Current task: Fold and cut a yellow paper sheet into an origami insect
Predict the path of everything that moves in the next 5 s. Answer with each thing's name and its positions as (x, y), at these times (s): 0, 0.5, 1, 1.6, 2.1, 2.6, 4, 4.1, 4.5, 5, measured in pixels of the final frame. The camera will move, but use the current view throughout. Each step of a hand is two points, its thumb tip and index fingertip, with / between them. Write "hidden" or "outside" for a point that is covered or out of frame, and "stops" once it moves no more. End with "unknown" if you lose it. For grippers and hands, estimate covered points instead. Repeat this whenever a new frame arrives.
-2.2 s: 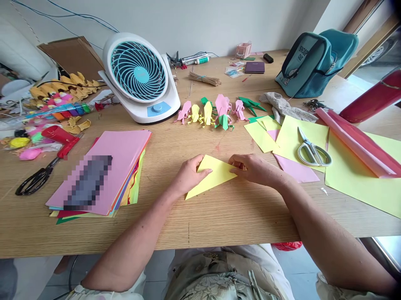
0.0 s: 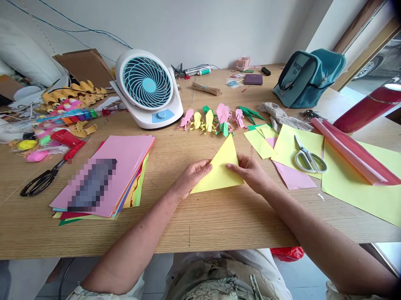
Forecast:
yellow folded paper triangle: (221, 171) (218, 169) (216, 177) (217, 181) (220, 181) (218, 183) (218, 187) stops
left hand: (214, 165)/(222, 164) (211, 169)/(214, 161) (209, 168)/(217, 165) (214, 171)/(218, 165) (223, 205)/(233, 171) (214, 186)/(228, 173) (214, 191)/(222, 184) (212, 191)/(220, 185) (214, 187)/(216, 187) (214, 184)/(211, 187)
right hand: (227, 165)/(223, 163) (236, 157)/(229, 144) (234, 165)/(224, 156) (239, 170)/(227, 169) (237, 170)/(228, 168) (234, 172)/(223, 171) (241, 181)/(236, 182) stops

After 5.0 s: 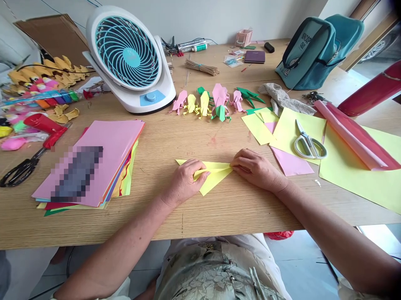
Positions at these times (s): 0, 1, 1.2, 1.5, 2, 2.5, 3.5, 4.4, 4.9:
yellow folded paper triangle: (212, 175) (210, 186) (211, 185) (187, 176) (195, 178) (194, 178) (194, 177) (195, 176) (212, 185)
left hand: (207, 171)/(205, 175) (204, 183)/(204, 185) (209, 187)/(207, 183) (215, 187)/(216, 185) (212, 188)/(216, 186) (213, 189)/(214, 188) (207, 190)/(213, 187) (205, 190)/(211, 190) (208, 187)/(206, 191)
right hand: (236, 166)/(231, 168) (235, 178)/(236, 181) (232, 179)/(234, 181) (232, 180)/(233, 182) (230, 182)/(232, 183) (225, 185)/(227, 185) (229, 181)/(227, 185) (230, 181)/(232, 187) (229, 182)/(231, 187)

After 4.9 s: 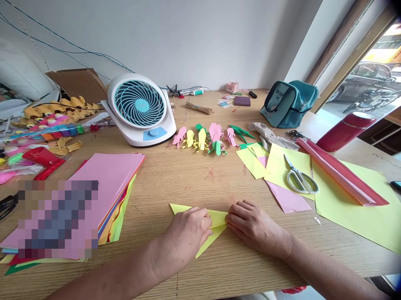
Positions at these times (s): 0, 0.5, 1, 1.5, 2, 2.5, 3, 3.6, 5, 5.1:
yellow folded paper triangle: (212, 226) (204, 230) (204, 230) stops
left hand: (208, 229)/(206, 233) (205, 219)/(199, 228) (204, 218)/(200, 226) (202, 218)/(195, 227) (200, 215)/(194, 223) (200, 213)/(195, 220) stops

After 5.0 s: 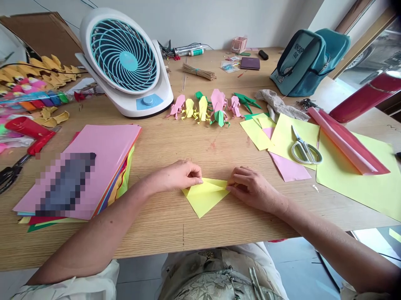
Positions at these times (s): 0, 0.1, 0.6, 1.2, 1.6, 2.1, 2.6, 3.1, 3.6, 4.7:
left hand: (202, 182)/(194, 186) (202, 182)/(194, 186) (200, 177)/(193, 181) (196, 175)/(192, 180) (194, 175)/(192, 180) stops
right hand: (230, 186)/(231, 190) (229, 186)/(231, 189) (228, 184)/(230, 187) (231, 181)/(233, 185) (231, 182)/(225, 180) (229, 192)/(216, 185) (229, 194)/(217, 186) (234, 194)/(218, 185) (238, 198)/(230, 184) (236, 195)/(233, 181)

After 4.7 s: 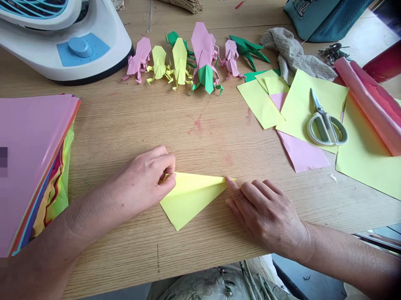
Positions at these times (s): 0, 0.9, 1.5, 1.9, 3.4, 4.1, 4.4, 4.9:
yellow folded paper triangle: (187, 196) (186, 196) (186, 197) (187, 196) (188, 197) (187, 188) stops
left hand: (168, 172)/(165, 180) (167, 173)/(164, 180) (170, 171)/(167, 181) (171, 174)/(168, 183) (179, 184)/(184, 188) (189, 204)/(211, 181) (191, 206)/(210, 181) (197, 207)/(209, 181)

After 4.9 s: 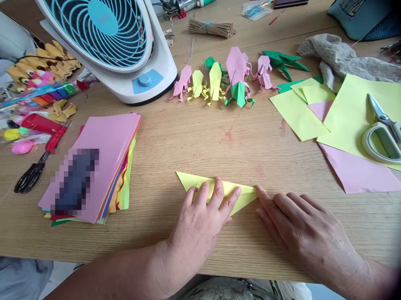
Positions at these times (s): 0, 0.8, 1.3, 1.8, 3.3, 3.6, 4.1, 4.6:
right hand: (262, 210)/(256, 188) (262, 210)/(256, 187) (263, 210)/(257, 187) (264, 210)/(258, 189) (261, 211)/(252, 198) (263, 211)/(252, 199) (254, 215)/(245, 194) (260, 212)/(253, 190)

